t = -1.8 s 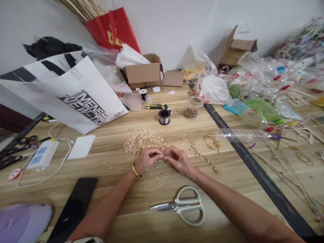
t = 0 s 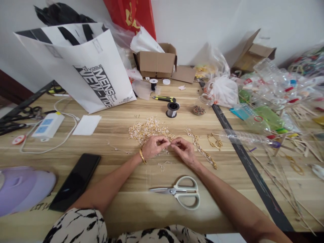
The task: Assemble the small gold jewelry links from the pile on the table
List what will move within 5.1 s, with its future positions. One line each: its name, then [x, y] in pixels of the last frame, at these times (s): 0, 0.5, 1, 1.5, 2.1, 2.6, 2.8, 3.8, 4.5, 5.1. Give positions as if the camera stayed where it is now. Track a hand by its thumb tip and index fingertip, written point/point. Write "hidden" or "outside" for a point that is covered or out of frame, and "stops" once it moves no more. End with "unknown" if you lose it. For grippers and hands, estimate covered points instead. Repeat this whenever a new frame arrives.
small gold jewelry link piece: [171, 143] [170, 142] [175, 137] [174, 136] [174, 137] [174, 137] [172, 138] [169, 142] stops
left hand: [170, 144]/[169, 147] [169, 143]/[168, 145] [167, 151]/[164, 152] [167, 148]/[165, 150] [166, 148]/[164, 150] [168, 144]/[168, 147] [169, 144]/[168, 147] [168, 141]/[169, 141] [168, 143]/[168, 146] [173, 146]/[171, 147]
right hand: [171, 146]/[171, 146] [171, 145]/[170, 145] [177, 138]/[177, 140] [177, 138]/[175, 139] [176, 138]/[175, 139] [175, 139]/[173, 140] [174, 140]/[173, 142] [171, 145]/[169, 147] [174, 141]/[172, 143] [174, 141]/[173, 143]

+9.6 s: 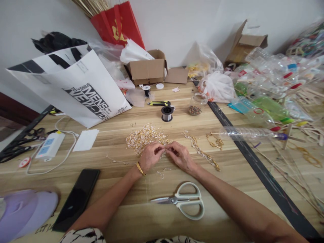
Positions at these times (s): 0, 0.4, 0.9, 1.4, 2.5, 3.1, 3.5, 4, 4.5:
left hand: [165, 150]/[165, 151] [165, 149]/[166, 152] [166, 151]/[166, 149] [166, 150]/[166, 151] [159, 140]/[157, 142] [159, 139]/[156, 142] [159, 141]/[158, 143] [160, 142]/[159, 145] [162, 145]/[161, 148]

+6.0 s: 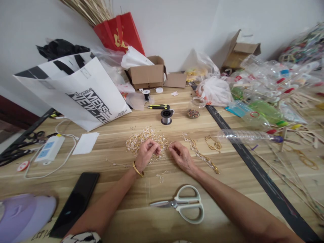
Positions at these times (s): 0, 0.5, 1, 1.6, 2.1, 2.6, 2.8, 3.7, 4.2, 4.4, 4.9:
left hand: [161, 145]/[159, 148] [167, 154]/[166, 156] [166, 154]/[166, 157] [164, 147]/[163, 150] [166, 150]/[166, 153] [164, 149]/[166, 148] [166, 151]/[167, 150] [168, 158]/[167, 158] [168, 152]/[166, 160] [169, 154]/[166, 159] [168, 156]/[166, 159]
right hand: [171, 149]/[170, 152] [169, 152]/[167, 153] [168, 156]/[162, 153] [169, 154]/[165, 154] [167, 156]/[165, 155] [167, 155]/[167, 158] [168, 154]/[167, 157] stops

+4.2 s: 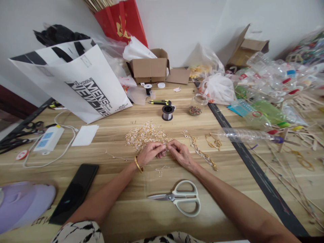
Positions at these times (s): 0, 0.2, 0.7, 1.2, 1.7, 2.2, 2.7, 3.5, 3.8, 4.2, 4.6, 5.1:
left hand: [168, 147]/[166, 155] [169, 150]/[166, 155] [168, 151]/[166, 154] [168, 151]/[167, 153] [165, 147]/[166, 153] [151, 131]/[153, 134] [150, 131]/[152, 134] [170, 152]/[168, 152] [171, 153]/[167, 154] [171, 153]/[169, 152] [170, 152]/[168, 153] [170, 152]/[167, 154]

